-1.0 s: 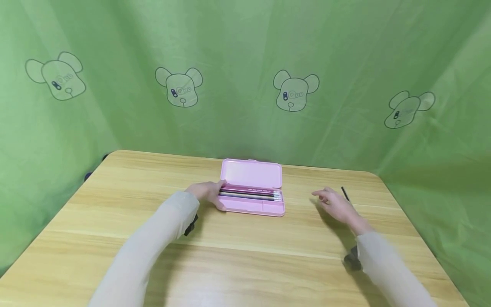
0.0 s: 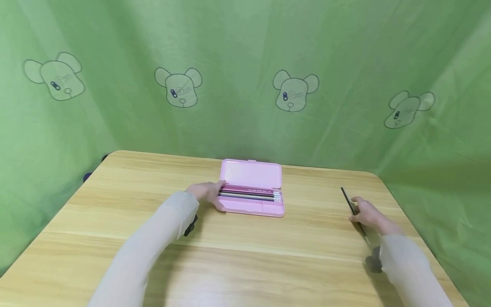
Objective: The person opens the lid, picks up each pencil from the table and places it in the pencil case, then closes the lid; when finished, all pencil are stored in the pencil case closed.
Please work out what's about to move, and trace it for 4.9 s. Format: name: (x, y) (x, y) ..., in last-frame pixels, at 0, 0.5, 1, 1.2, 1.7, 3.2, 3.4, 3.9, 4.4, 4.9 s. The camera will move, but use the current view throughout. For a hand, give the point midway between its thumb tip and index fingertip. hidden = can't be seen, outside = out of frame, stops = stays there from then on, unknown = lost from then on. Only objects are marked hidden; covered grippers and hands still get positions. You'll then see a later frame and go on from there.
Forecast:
dark pencil: (356, 215) (339, 207) (315, 192) (305, 188) (264, 188) (249, 193) stops
right hand: (361, 207) (352, 209) (332, 196) (322, 191) (284, 189) (271, 185) (281, 184) (293, 178) (290, 171) (297, 171)

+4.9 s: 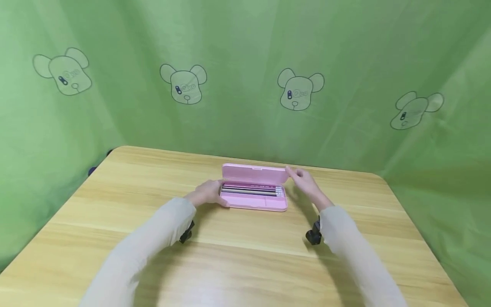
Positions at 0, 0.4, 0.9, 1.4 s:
right hand: (300, 170) (299, 183) (296, 192) (295, 196)

